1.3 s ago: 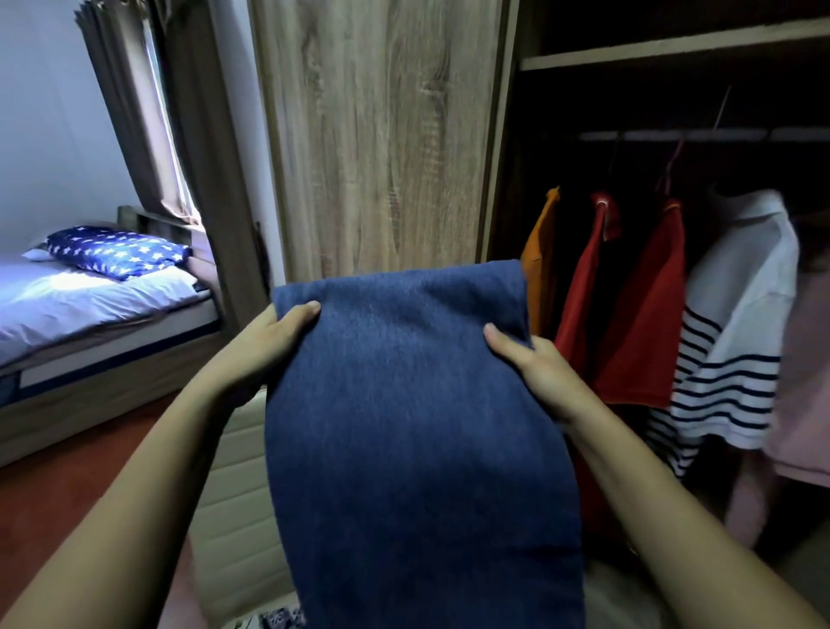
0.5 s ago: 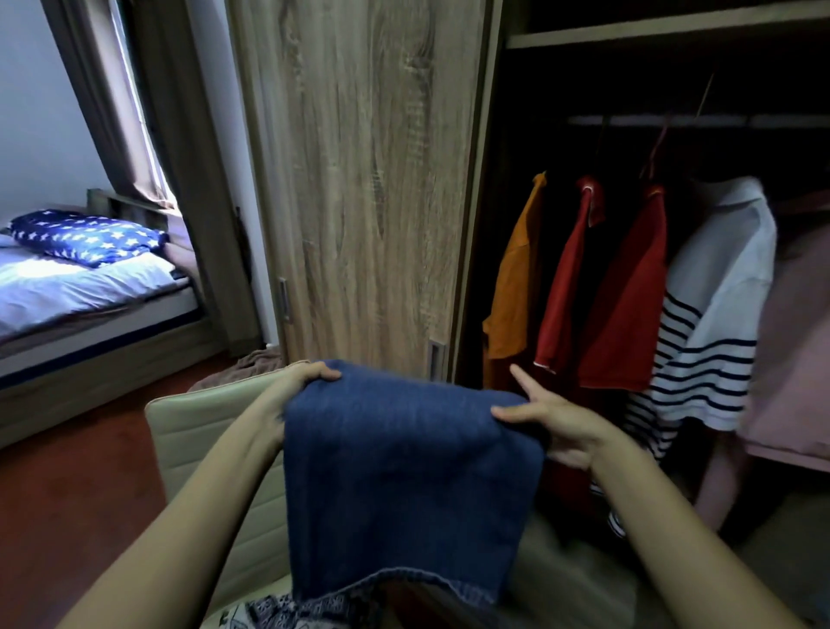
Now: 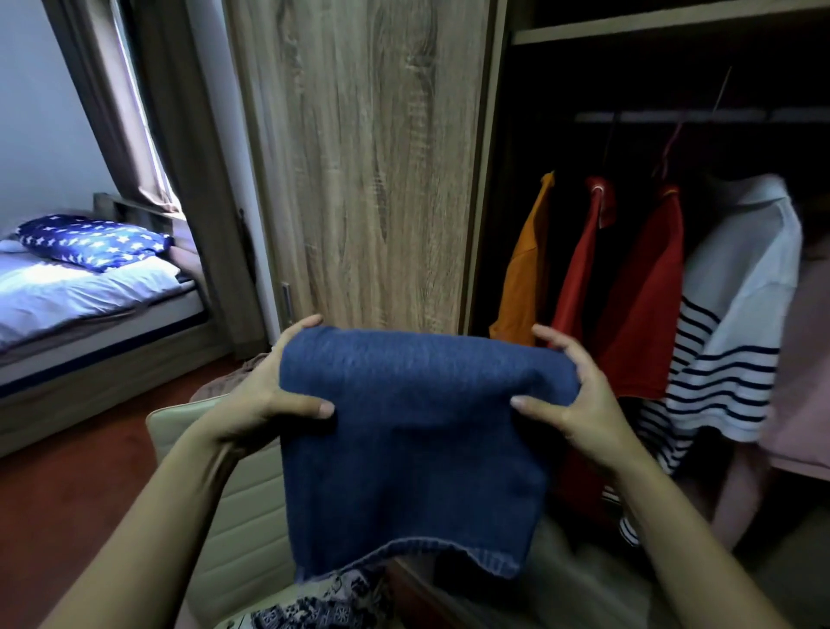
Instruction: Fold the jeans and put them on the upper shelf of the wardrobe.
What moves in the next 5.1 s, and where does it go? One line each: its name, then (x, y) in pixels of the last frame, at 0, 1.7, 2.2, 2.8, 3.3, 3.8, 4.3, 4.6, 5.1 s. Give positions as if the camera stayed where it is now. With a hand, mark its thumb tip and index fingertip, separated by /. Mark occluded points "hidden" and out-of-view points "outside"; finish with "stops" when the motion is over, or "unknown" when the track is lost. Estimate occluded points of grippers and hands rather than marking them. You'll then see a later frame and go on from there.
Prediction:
blue denim jeans: (418, 444) (395, 462) (488, 400) outside outside outside outside outside outside
left hand: (329, 431)/(324, 311) (330, 420)/(336, 433) (412, 339)/(413, 336) outside outside (773, 8)/outside outside outside outside
right hand: (507, 394)/(538, 316) (463, 460)/(467, 419) (580, 405)/(589, 377) outside outside outside outside outside outside

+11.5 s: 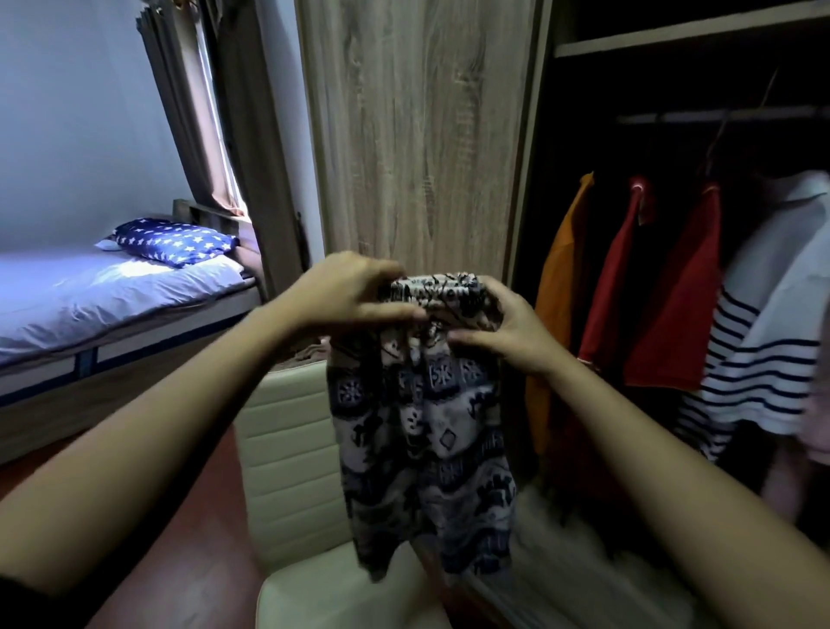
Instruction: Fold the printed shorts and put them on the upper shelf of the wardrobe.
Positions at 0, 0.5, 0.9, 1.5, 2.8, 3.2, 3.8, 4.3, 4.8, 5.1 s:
elephant-print shorts: (425, 421) (343, 365) (323, 453) (326, 625) (348, 621) outside outside outside (347, 622) (339, 610)
right hand: (451, 337)/(450, 288) (457, 383)/(449, 377) (434, 442)/(439, 446) (393, 559)/(396, 560) (380, 614)/(388, 581) (382, 620)/(387, 584) (382, 620)/(388, 584) (396, 603)/(411, 574) (385, 592)/(397, 588) (397, 565)/(387, 585)

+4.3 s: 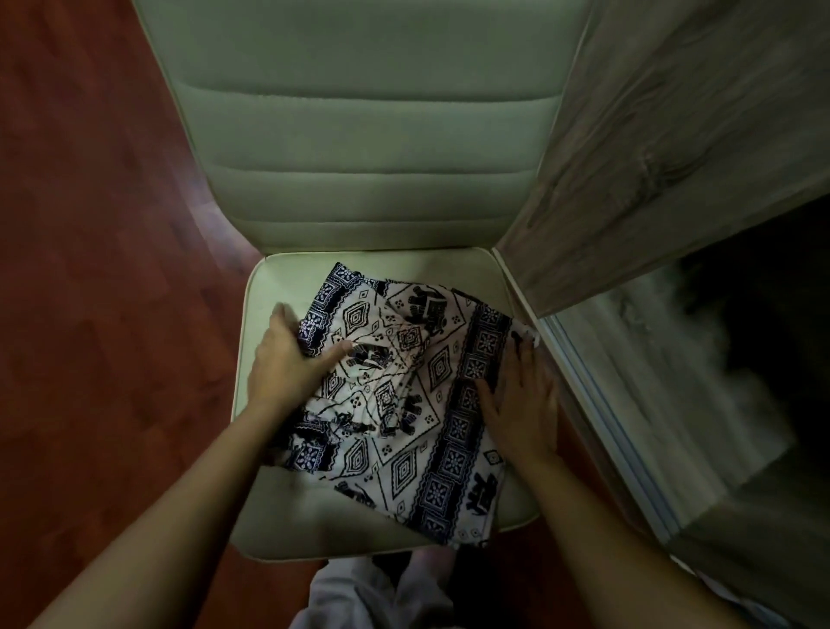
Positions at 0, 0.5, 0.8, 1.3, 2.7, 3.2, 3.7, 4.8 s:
elephant-print shorts: (399, 396) (390, 379) (380, 366) (385, 389) (389, 391) hidden hidden hidden
left hand: (358, 346)/(294, 309) (326, 322)/(313, 288) (372, 331)/(380, 300) (343, 459)/(375, 415) (327, 398)/(304, 392) unknown
right hand: (477, 377)/(508, 339) (471, 373)/(480, 350) (505, 341)/(466, 343) (476, 377)/(481, 362) (458, 400)/(469, 374) unknown

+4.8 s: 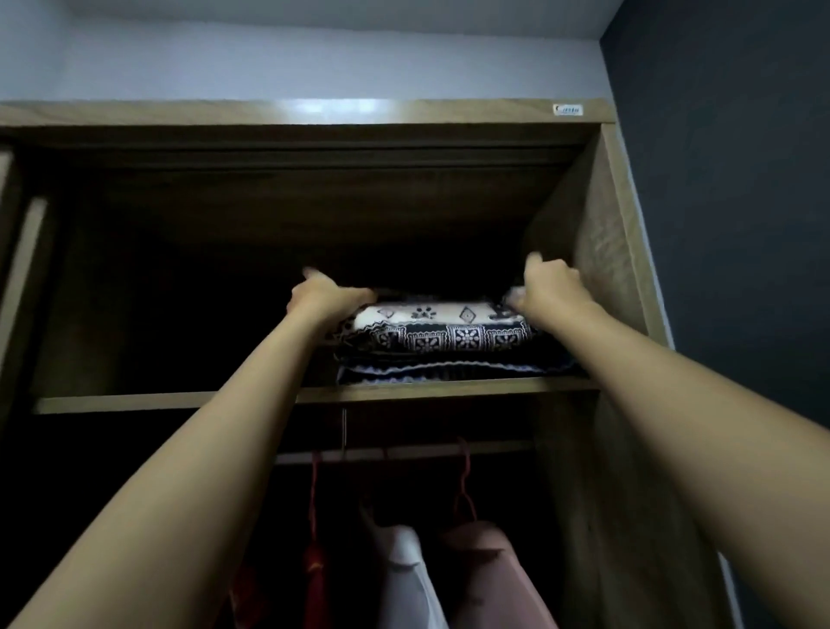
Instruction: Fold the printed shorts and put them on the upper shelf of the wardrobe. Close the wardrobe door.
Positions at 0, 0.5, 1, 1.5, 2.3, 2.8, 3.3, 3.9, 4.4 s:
elephant-print shorts: (434, 329) (406, 340) (406, 340) hidden hidden hidden hidden hidden hidden
wooden sliding wardrobe door: (6, 195) (6, 195) (6, 195) (6, 195) outside outside outside outside outside
left hand: (374, 291)/(322, 290) (265, 295)/(276, 330) (63, 511)/(93, 458) outside outside outside outside outside outside
right hand: (520, 301)/(533, 281) (493, 294)/(492, 280) outside unknown

